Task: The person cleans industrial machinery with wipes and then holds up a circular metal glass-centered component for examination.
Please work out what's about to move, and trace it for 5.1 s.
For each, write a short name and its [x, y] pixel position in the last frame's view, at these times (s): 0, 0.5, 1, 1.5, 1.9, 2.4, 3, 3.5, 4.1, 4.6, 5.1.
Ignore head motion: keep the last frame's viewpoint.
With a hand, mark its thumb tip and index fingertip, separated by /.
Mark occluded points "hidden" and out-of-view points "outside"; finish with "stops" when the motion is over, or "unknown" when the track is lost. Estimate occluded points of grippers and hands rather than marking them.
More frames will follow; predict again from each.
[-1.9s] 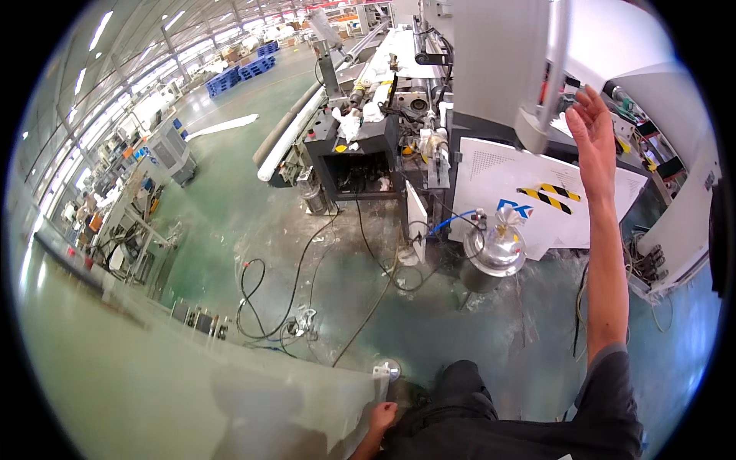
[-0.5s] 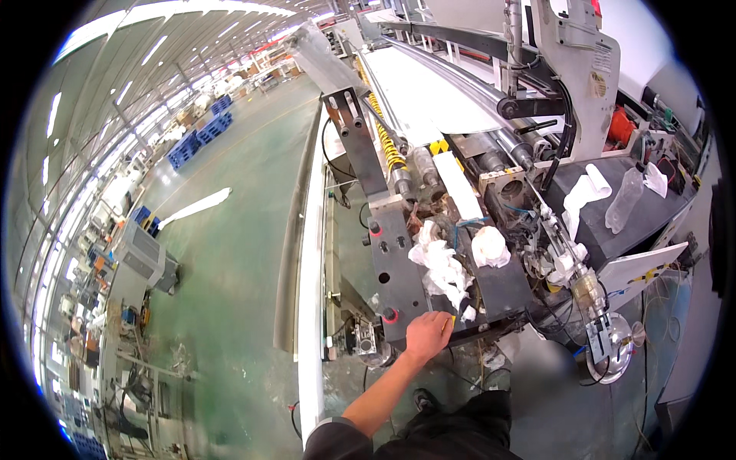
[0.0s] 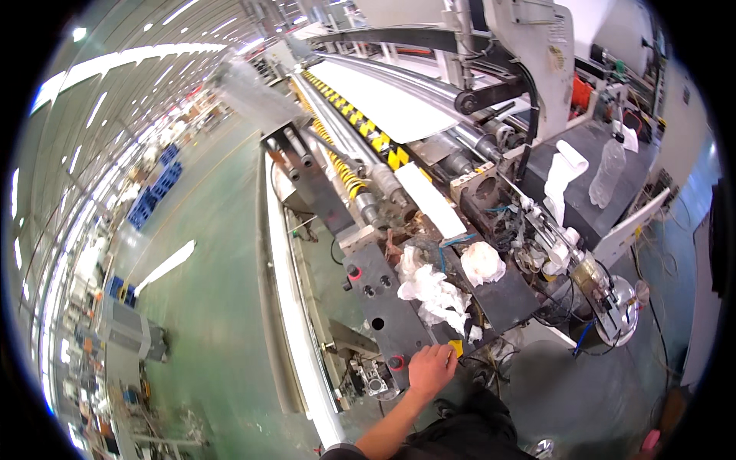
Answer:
metal glue applicator box with looped tube: hidden hidden hidden hidden hidden [417, 143] [417, 143] [442, 173] stops
left hand: [453, 352]/[449, 352] [453, 357]/[450, 355] [453, 358]/[450, 356] [449, 359]/[446, 357] [446, 359]/[443, 354] [431, 294]/[434, 293] [430, 214]/[418, 206] [428, 205]/[422, 200] [430, 201]/[426, 197] [430, 193]/[425, 191] [430, 185]/[427, 188]

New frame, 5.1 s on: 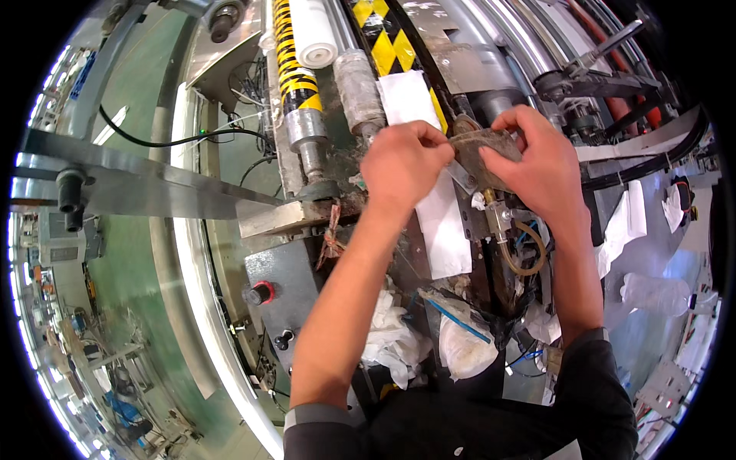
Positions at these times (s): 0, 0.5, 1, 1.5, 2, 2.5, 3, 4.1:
metal glue applicator box with looped tube: [483, 158] [479, 166] [485, 147] [475, 153] [482, 166] [485, 170] [494, 164] [477, 171]
left hand: [445, 150]/[435, 146] [427, 175]/[427, 166] [439, 156]/[432, 150] [448, 146]/[439, 139] [444, 152]/[441, 141] [450, 143]/[436, 136] [445, 143]/[436, 132] [447, 141]/[450, 134]
right hand: [496, 150]/[505, 127] [487, 211]/[492, 203] [491, 166]/[505, 153] [478, 133]/[477, 122] [478, 130]/[476, 119] [479, 131]/[479, 116] [501, 138]/[513, 111] [461, 146]/[464, 138]

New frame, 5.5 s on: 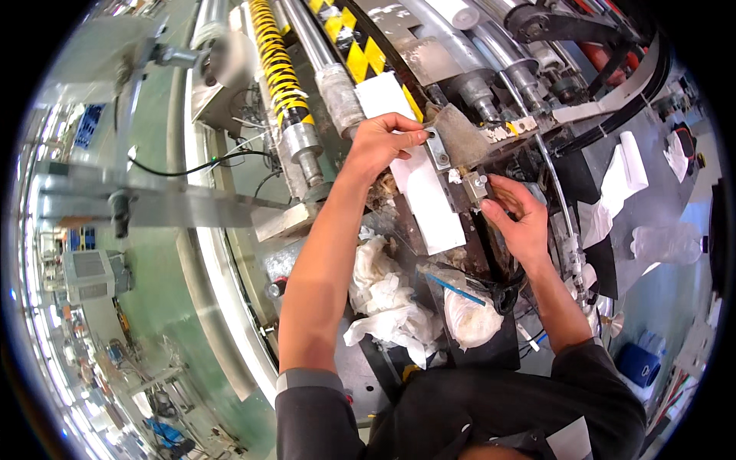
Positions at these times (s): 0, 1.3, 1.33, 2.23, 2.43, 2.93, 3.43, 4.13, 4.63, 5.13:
left hand: [424, 132]/[420, 130] [406, 332]/[404, 324] [403, 340]/[400, 333] [412, 354]/[411, 350] [413, 353]/[412, 350] [410, 351]/[410, 348] stops
right hand: [483, 203]/[490, 176] [523, 306]/[538, 284] [522, 309]/[536, 287] [474, 359]/[476, 354] [471, 359]/[473, 356] [467, 358]/[471, 357] stops

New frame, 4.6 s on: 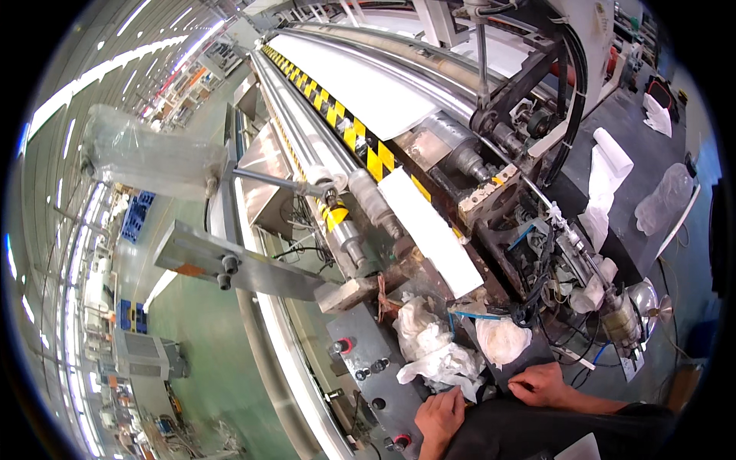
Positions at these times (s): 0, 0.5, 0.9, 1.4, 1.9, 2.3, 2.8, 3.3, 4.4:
right hand: [511, 387]/[514, 385] [510, 388]/[512, 385] [510, 386]/[514, 384] [512, 386]/[514, 385] [549, 310]/[548, 291] [486, 195]/[482, 193] [467, 211]/[474, 211] [467, 209]/[476, 212] [493, 184]/[491, 192]

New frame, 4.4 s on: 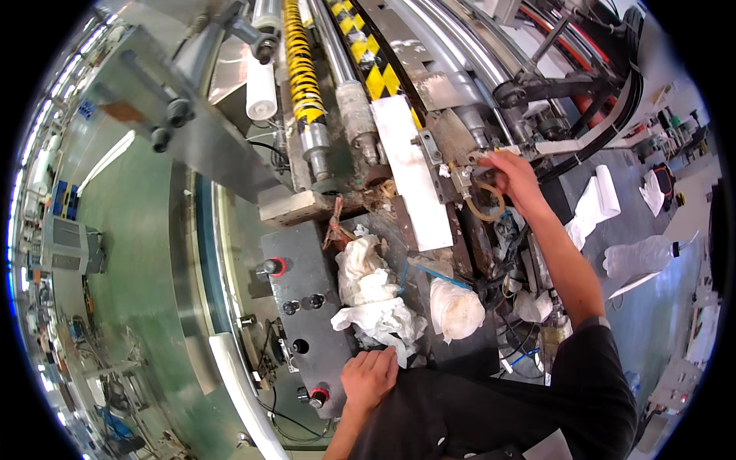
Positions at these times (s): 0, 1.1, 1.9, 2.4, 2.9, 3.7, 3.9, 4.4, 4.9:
right hand: [493, 153]/[485, 160] [488, 341]/[495, 321] [494, 336]/[498, 320] [492, 337]/[496, 320] [493, 335]/[497, 318] [484, 346]/[492, 326] stops

